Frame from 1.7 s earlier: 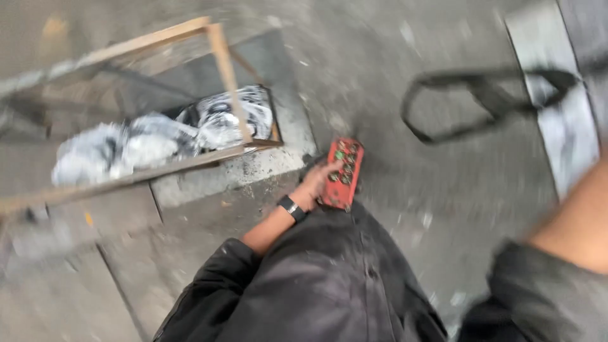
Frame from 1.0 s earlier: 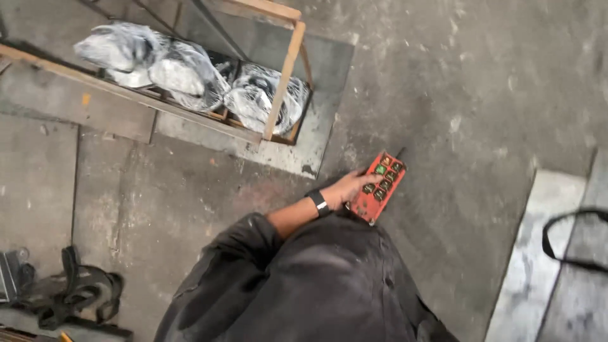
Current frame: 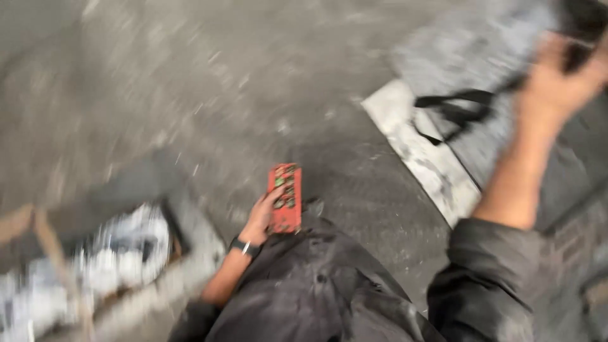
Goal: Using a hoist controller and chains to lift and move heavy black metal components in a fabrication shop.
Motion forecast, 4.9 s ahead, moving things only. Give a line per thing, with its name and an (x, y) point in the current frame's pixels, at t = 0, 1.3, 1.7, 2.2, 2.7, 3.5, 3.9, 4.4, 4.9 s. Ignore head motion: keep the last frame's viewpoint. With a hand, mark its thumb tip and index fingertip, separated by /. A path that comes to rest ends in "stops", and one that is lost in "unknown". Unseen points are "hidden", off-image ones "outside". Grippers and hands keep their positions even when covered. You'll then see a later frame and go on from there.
red hoist remote controller: (285, 198) (235, 127) (230, 106) (230, 94) (241, 78) (245, 90) (235, 91) (239, 86) (243, 86)
steel hoist chain with hook: (576, 49) (227, 62) (249, 72) (244, 77) (226, 77) (253, 70) (249, 48) (258, 31) (256, 24)
black lifting sling loop: (454, 112) (240, 95) (248, 95) (241, 98) (250, 90) (254, 95) (247, 79) (260, 70) (254, 63)
left hand: (282, 189)/(289, 188) (230, 121)/(238, 122) (226, 103)/(231, 100) (228, 92)/(233, 87) (242, 87)/(246, 82) (243, 87)/(248, 83) (233, 87)/(237, 85) (237, 81)/(242, 81) (242, 82)/(247, 81)
right hand: (541, 48)/(594, 24) (225, 68)/(230, 66) (242, 70)/(245, 68) (239, 77)/(243, 74) (229, 88)/(232, 81) (248, 70)/(252, 68) (245, 50)/(250, 48) (254, 33)/(258, 33) (253, 26)/(257, 26)

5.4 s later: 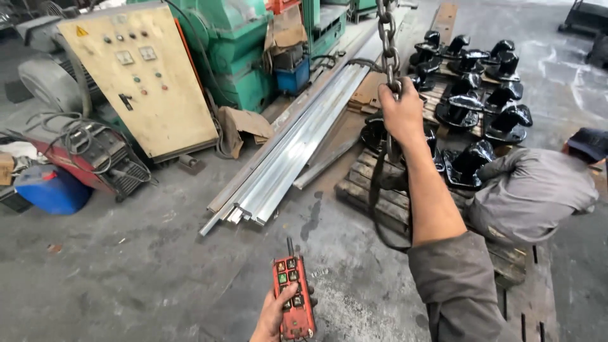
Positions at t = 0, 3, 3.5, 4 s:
red hoist remote controller: (294, 297) outside outside outside
black lifting sling loop: (389, 199) hidden outside hidden
left hand: (295, 281)/(299, 278) outside/(513, 337) (531, 322)/(524, 315) outside

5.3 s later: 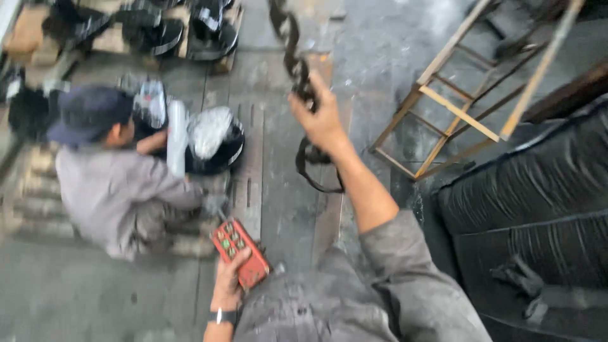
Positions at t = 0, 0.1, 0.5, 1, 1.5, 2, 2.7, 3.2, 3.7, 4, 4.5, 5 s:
red hoist remote controller: (240, 254) (252, 250) (288, 261) (281, 281) (262, 298) (244, 299) (266, 274) (298, 238) (302, 240) (290, 247) (273, 257) (263, 273)
steel hoist chain with hook: (299, 76) (312, 68) (333, 47) (316, 80) (261, 89) (263, 82) (267, 72) (299, 42) (289, 44) (271, 48) (250, 56) (243, 65)
black lifting sling loop: (318, 166) (313, 153) (332, 119) (302, 111) (272, 134) (273, 134) (273, 135) (316, 96) (293, 103) (294, 99) (261, 112) (259, 117)
left hand: (248, 249)/(244, 234) (258, 250)/(253, 239) (287, 259)/(284, 252) (276, 279)/(272, 273) (267, 293)/(255, 289) (258, 296)/(217, 296) (274, 266)/(249, 264) (311, 231)/(273, 234) (312, 231)/(279, 237) (297, 237)/(269, 240) (283, 248)/(250, 255) (270, 266)/(246, 267)
right hand: (290, 98)/(298, 75) (302, 83)/(311, 60) (313, 46)/(319, 47) (286, 42)/(296, 51) (239, 67)/(252, 76) unknown

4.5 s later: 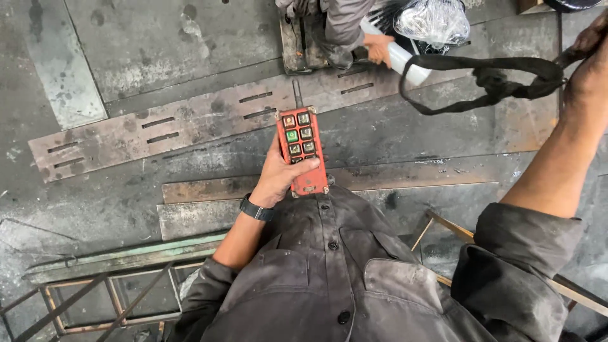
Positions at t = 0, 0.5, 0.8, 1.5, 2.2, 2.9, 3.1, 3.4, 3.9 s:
red hoist remote controller: (303, 152) (283, 143) (279, 139) (335, 134) (347, 126) (334, 120) (347, 122) (359, 122) (384, 116)
steel hoist chain with hook: (584, 43) (570, 38) (569, 63) outside outside outside outside outside outside
black lifting sling loop: (480, 82) (474, 83) (475, 90) (532, 114) (547, 125) (532, 98) (540, 97) (553, 109) (583, 122)
left hand: (315, 162)/(299, 123) (293, 150)/(285, 121) (273, 127)/(279, 114) (332, 121)/(337, 115) (349, 111)/(355, 111) (335, 102)/(345, 99) (352, 103)/(359, 101) (365, 106)/(373, 107) (391, 98)/(397, 101)
right hand: outside/(587, 52) outside/(574, 45) outside/(576, 64) outside outside outside outside outside outside

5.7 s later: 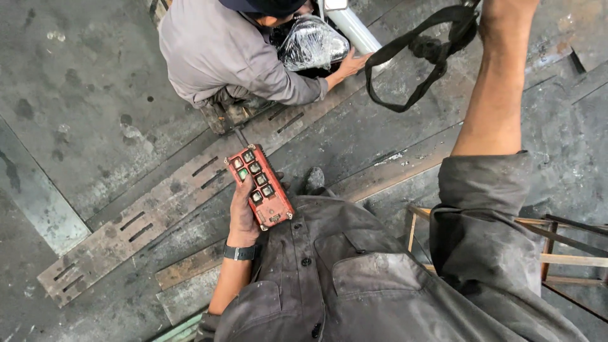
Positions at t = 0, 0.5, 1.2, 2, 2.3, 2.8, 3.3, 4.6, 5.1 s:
red hoist remote controller: (259, 187) (271, 169) (282, 169) (287, 175) (283, 184) (280, 185) (294, 184) (241, 207) (235, 205)
steel hoist chain with hook: hidden outside (494, 19) (490, 32) (473, 2) outside (465, 25) (348, 55) outside
black lifting sling loop: hidden (426, 56) (384, 94) (381, 120) (387, 98) (387, 67) (399, 93) (312, 105) (305, 77)
left hand: (247, 176)/(262, 168) (273, 168)/(271, 150) (287, 163)/(285, 146) (291, 168)/(292, 155) (286, 177)/(285, 163) (283, 179)/(281, 167) (298, 178)/(297, 166) (243, 201)/(247, 189) (235, 193)/(239, 183)

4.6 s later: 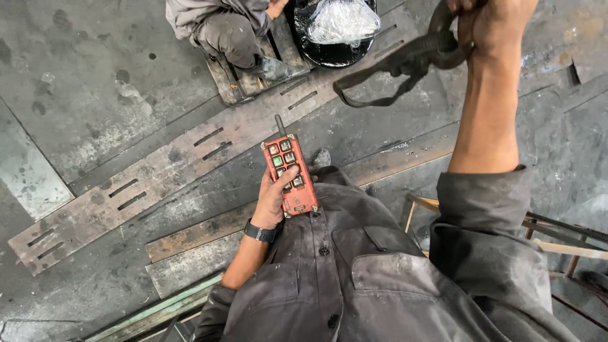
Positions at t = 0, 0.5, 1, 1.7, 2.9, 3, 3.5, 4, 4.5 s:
red hoist remote controller: (290, 176) (276, 175) (286, 150) (353, 98) (323, 149) (322, 147) (352, 111) (381, 103) (388, 107)
steel hoist chain with hook: (451, 24) outside outside outside outside outside outside outside outside
black lifting sling loop: (394, 74) (394, 44) outside outside outside outside outside (452, 21) (435, 50)
left hand: (295, 169)/(295, 159) (279, 162)/(280, 153) (288, 140)/(291, 134) (357, 90)/(352, 81) (317, 132)/(316, 127) (316, 133)/(316, 129) (345, 98)/(343, 96) (375, 86)/(372, 86) (382, 92)/(380, 91)
right hand: outside outside outside outside outside outside outside outside (457, 16)/(453, 21)

